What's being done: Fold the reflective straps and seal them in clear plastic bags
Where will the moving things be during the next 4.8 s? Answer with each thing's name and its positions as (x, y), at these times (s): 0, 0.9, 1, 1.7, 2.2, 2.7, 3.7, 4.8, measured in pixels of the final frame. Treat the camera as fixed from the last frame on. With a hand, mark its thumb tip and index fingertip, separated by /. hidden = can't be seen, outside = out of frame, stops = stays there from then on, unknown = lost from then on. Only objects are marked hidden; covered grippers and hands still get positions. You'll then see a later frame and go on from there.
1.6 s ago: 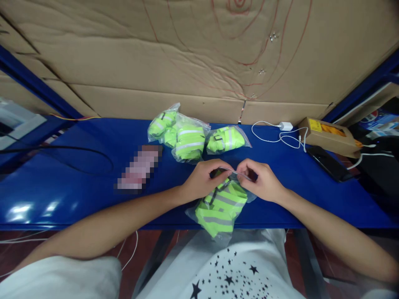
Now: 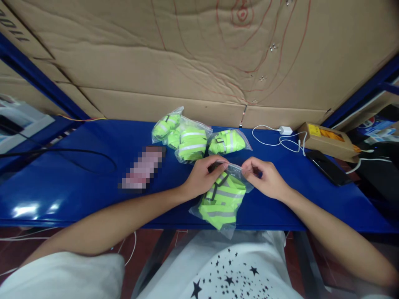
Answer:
clear bag of neon reflective straps: (223, 198) (224, 189) (225, 189) (271, 142) (271, 142) (275, 147) stops
clear bag of neon reflective straps: (193, 143) (193, 143) (193, 143) (193, 143) (193, 143) (200, 139) (223, 162) (234, 154)
left hand: (228, 165)/(229, 166) (224, 158)/(225, 159) (224, 157)/(226, 158) (228, 178)/(238, 173) (218, 154)/(218, 138) (209, 148)/(212, 135) (236, 187)/(230, 183) (209, 149)/(208, 157)
right hand: (243, 172)/(243, 173) (244, 166)/(248, 169) (241, 169)/(240, 169) (289, 132)/(292, 131) (271, 142)/(292, 125) (264, 145)/(274, 128) (235, 181)/(236, 181) (246, 159)/(239, 160)

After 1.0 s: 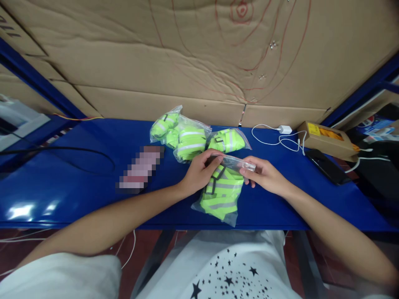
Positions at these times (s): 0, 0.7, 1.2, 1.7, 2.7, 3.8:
clear bag of neon reflective straps: (224, 189) (271, 141) (271, 141) (275, 147) stops
clear bag of neon reflective straps: (191, 141) (191, 141) (191, 141) (199, 138) (222, 161) (233, 154)
left hand: (223, 157)/(225, 158) (228, 178)/(237, 173) (217, 153)/(217, 138) (208, 148)/(211, 135) (235, 187)/(229, 183) (208, 149)/(207, 157)
right hand: (240, 169)/(240, 169) (289, 131)/(291, 130) (271, 141)/(292, 124) (263, 144)/(273, 128) (234, 181)/(235, 181) (245, 158)/(238, 159)

